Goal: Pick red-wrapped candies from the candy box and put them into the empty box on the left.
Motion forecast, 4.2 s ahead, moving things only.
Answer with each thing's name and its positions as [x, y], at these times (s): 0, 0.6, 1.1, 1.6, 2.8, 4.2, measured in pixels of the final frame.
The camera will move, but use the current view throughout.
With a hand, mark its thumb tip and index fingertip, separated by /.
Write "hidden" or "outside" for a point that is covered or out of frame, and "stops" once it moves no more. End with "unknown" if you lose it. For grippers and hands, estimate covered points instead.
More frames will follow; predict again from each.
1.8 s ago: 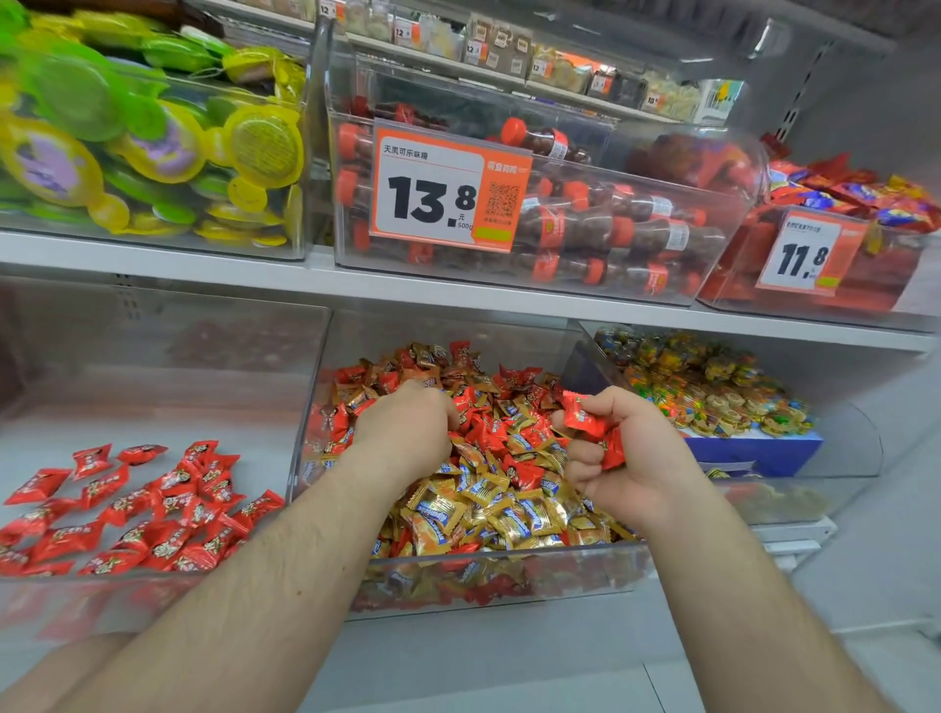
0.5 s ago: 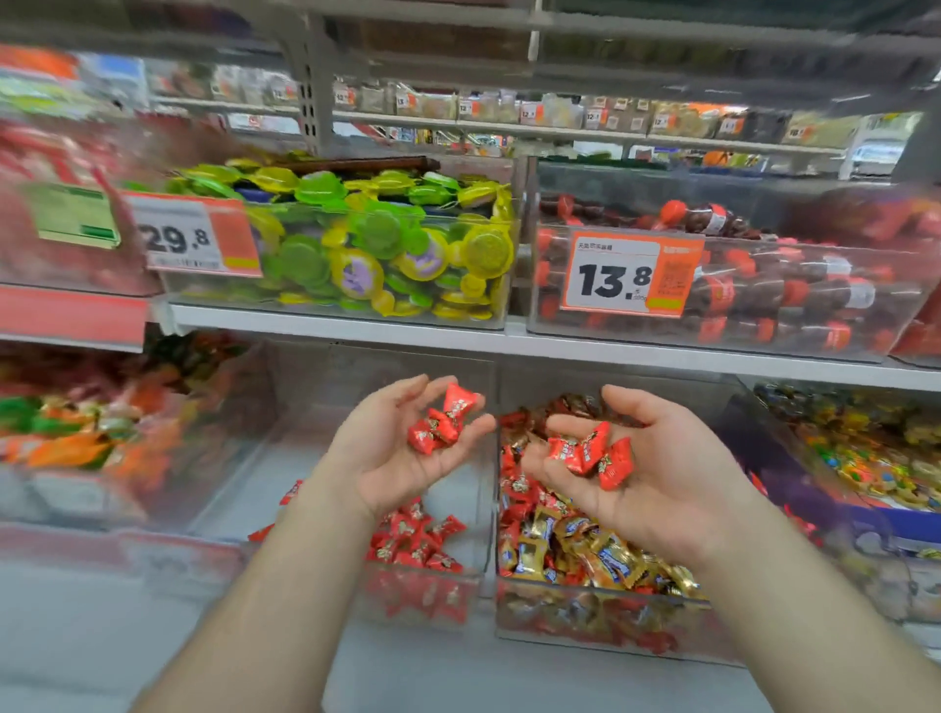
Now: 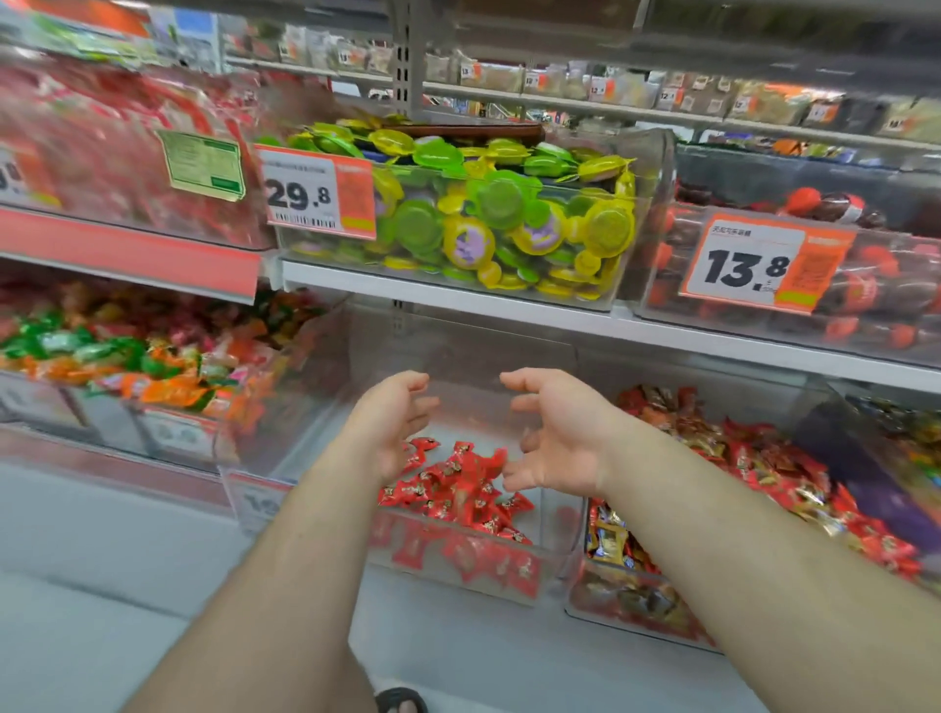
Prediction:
bunch of red-wrapped candies: hidden hidden hidden hidden [865, 527] [864, 494]
bunch of red-wrapped candies: hidden hidden hidden hidden [731, 471] [763, 487]
left hand: [424, 381]/[437, 387] [395, 439]/[416, 429] [453, 428]/[472, 409] [699, 466]/[723, 453] [728, 463]/[732, 458] [752, 481]/[753, 488]
right hand: [496, 385]/[498, 406] [447, 489]/[441, 489] [497, 400]/[473, 391] [826, 450]/[804, 435] [838, 534]/[838, 515] [862, 486]/[900, 515]

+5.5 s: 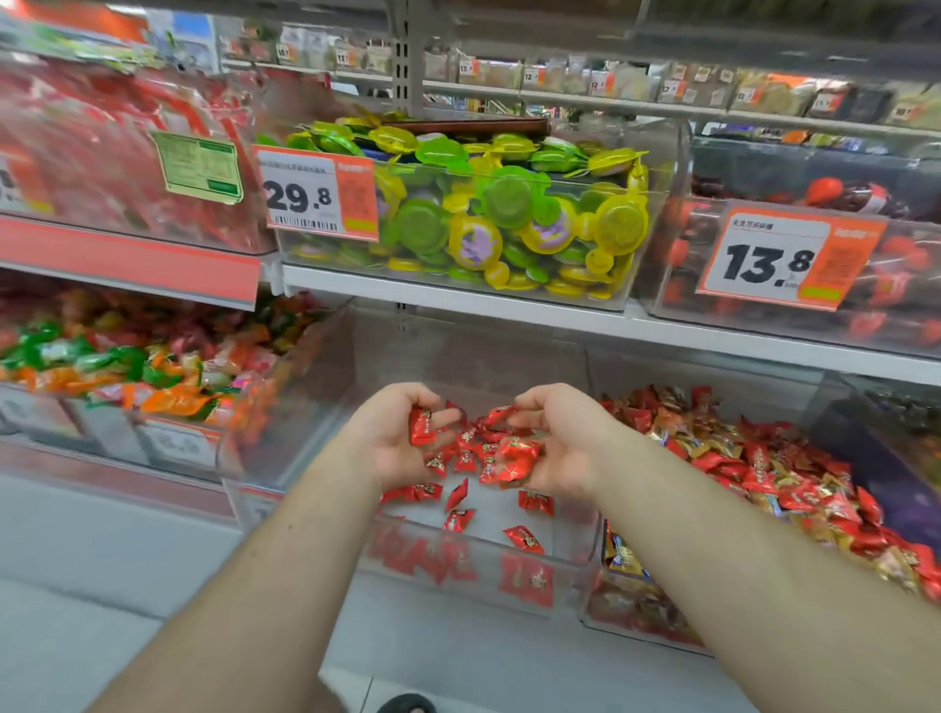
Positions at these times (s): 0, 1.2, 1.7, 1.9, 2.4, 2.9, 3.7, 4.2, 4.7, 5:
bunch of red-wrapped candies: hidden hidden hidden [720, 488] [845, 489] outside [918, 520] outside [935, 495] [795, 479]
bunch of red-wrapped candies: hidden hidden hidden hidden hidden [760, 429] [753, 483] [749, 465] [744, 444] [619, 424]
left hand: [442, 407]/[447, 404] [699, 484]/[688, 443] [669, 497]/[672, 447] [683, 502]/[694, 450] [696, 482]/[764, 476] [751, 419]/[774, 422] [759, 482]/[762, 491] [800, 525]/[763, 511] [774, 407]/[764, 431] [654, 399]/[670, 387]
right hand: [509, 412]/[501, 418] [823, 447]/[837, 481] [669, 475]/[694, 438] [725, 519]/[715, 489] [849, 509]/[833, 464] outside [920, 489]/[890, 482] [907, 479]/[882, 468] [911, 450]/[856, 449] [777, 426]/[733, 432]

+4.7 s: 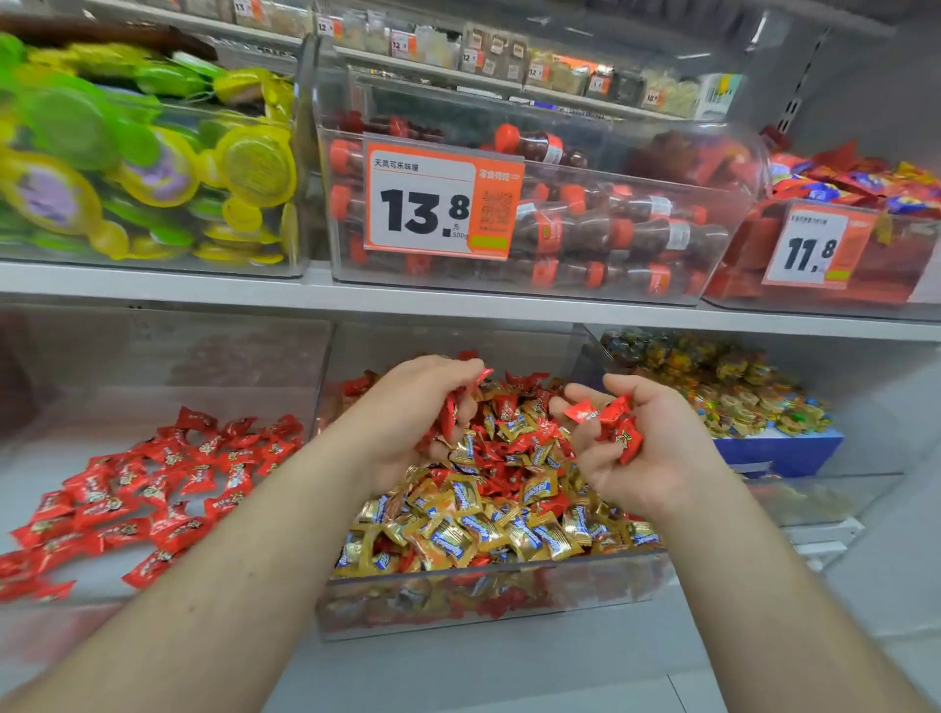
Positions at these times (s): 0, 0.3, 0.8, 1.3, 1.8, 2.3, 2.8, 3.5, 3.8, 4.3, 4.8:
bunch of red-wrapped candies: [612, 423] [486, 437] [211, 449] hidden hidden hidden hidden hidden hidden hidden hidden
bunch of red-wrapped candies: [454, 407] [298, 413] [149, 466] hidden hidden hidden hidden hidden hidden hidden hidden
bunch of red-wrapped candies: hidden hidden hidden hidden hidden hidden hidden hidden [501, 468] [487, 423] [481, 417]
bunch of red-wrapped candies: hidden hidden hidden hidden hidden hidden hidden hidden hidden [544, 490] [619, 444]
left hand: [479, 364]/[469, 391] [329, 378]/[361, 360] [125, 414]/[176, 418] [127, 421]/[156, 425] [390, 416]/[403, 413] [478, 546]/[474, 471] [391, 436]/[410, 392] [527, 534]/[539, 505] [479, 484]/[511, 473] [491, 424]/[503, 395] [527, 486]/[518, 485]
right hand: [594, 386]/[558, 393] [471, 385]/[430, 399] [197, 382]/[182, 430] [195, 409]/[233, 430] [507, 365]/[490, 453] [493, 569]/[529, 473] [504, 446]/[543, 382] [593, 500]/[585, 504] [539, 534]/[543, 507] [555, 500]/[557, 486] [611, 431]/[594, 413]

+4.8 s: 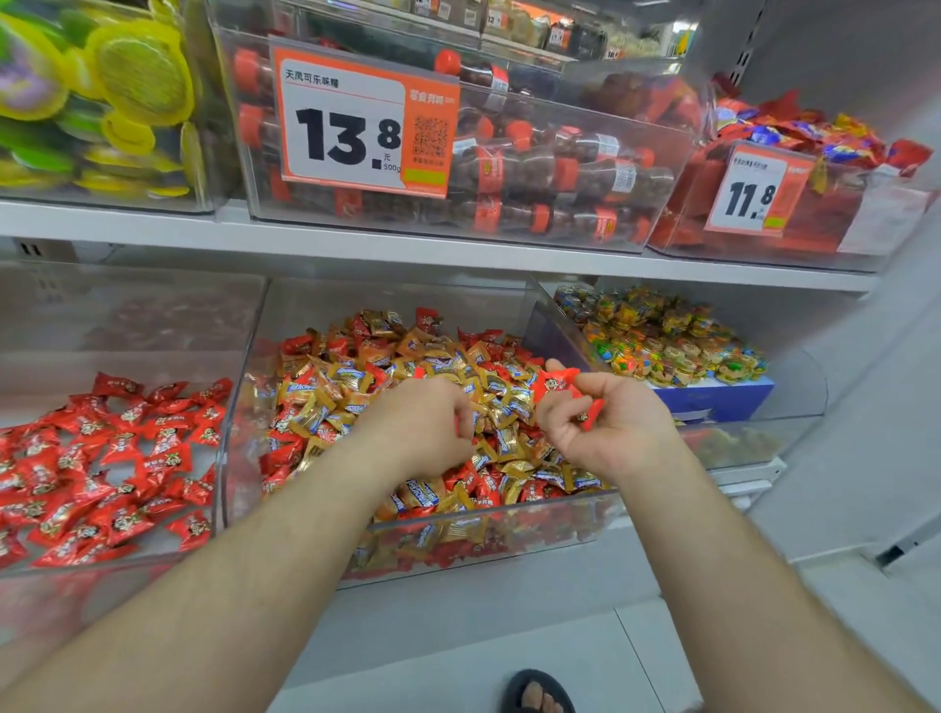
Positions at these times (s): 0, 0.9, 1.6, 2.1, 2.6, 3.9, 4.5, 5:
bunch of red-wrapped candies: [426, 370] [412, 359] [103, 397] [8, 458] hidden hidden hidden hidden
bunch of red-wrapped candies: [566, 394] hidden [247, 406] [140, 434] hidden hidden hidden hidden
left hand: [476, 439]/[466, 439] [422, 334]/[436, 350] [89, 405]/[168, 328] outside/[49, 378] [21, 368]/[88, 360] [415, 435]/[411, 419] [343, 408]/[399, 392] [456, 486]/[488, 462]
right hand: [559, 382]/[543, 364] [497, 495]/[506, 485] [198, 364]/[185, 390] [113, 317]/[135, 369] [181, 308]/[139, 346] [478, 340]/[505, 370] [490, 312]/[453, 378] [527, 433]/[504, 428]

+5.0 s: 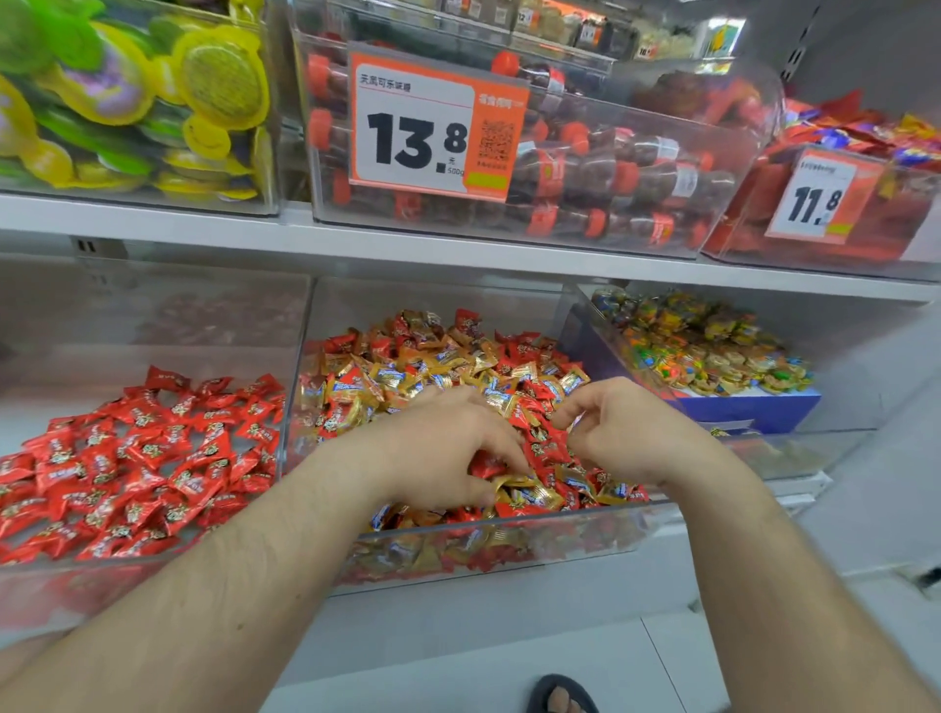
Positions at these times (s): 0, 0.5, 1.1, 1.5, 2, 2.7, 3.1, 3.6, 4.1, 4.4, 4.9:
bunch of red-wrapped candies: hidden hidden [590, 423] hidden hidden [538, 394] [418, 416] hidden hidden hidden hidden
bunch of red-wrapped candies: hidden hidden hidden [431, 341] [454, 382] [465, 354] [241, 359] hidden hidden hidden hidden
left hand: [502, 491]/[534, 467] [432, 395]/[480, 410] [497, 508]/[521, 483] [430, 304]/[456, 329] [465, 385]/[457, 377] [467, 332]/[459, 373] [262, 302]/[277, 342] [52, 341]/[109, 363] [213, 315]/[236, 321] [419, 348]/[431, 354] [466, 449]/[456, 415]
right hand: [572, 440]/[549, 433] [479, 490]/[549, 491] [607, 430]/[580, 423] [528, 457]/[547, 445] [568, 408]/[539, 371] [529, 396]/[513, 379] [395, 393]/[367, 369] [149, 370]/[200, 382] [288, 346]/[253, 372] [529, 321]/[501, 325] [530, 421]/[486, 393]

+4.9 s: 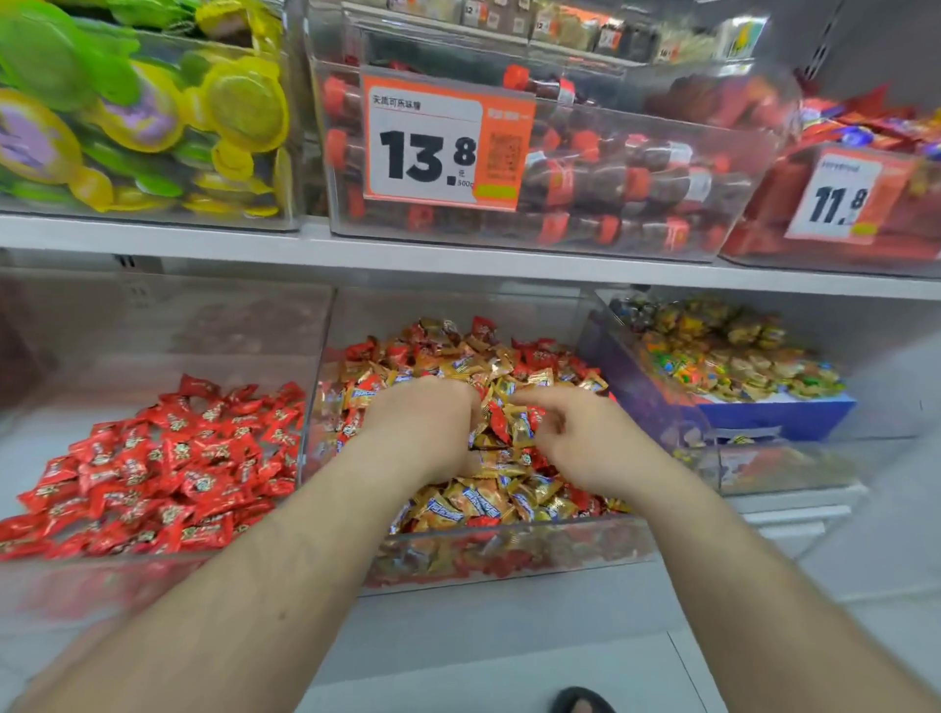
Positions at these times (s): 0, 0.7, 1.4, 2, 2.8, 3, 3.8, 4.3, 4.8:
bunch of red-wrapped candies: hidden hidden [648, 395] [654, 401] [662, 410] [646, 408] [630, 393] [640, 399] [517, 423]
bunch of red-wrapped candies: hidden hidden hidden [522, 377] hidden hidden hidden hidden [268, 342]
left hand: [481, 455]/[472, 421] [419, 401]/[441, 390] [623, 491]/[595, 473] [519, 357]/[514, 376] [593, 499]/[581, 464] [558, 475]/[565, 477] [588, 474]/[586, 473] [598, 445]/[574, 446] [268, 298]/[289, 329]
right hand: [545, 427]/[501, 399] [598, 407]/[574, 376] [642, 394]/[607, 380] [560, 504]/[545, 453] [665, 378]/[647, 383] [651, 383]/[640, 389] [615, 358]/[606, 363] [616, 357]/[611, 356] [510, 362]/[468, 395]

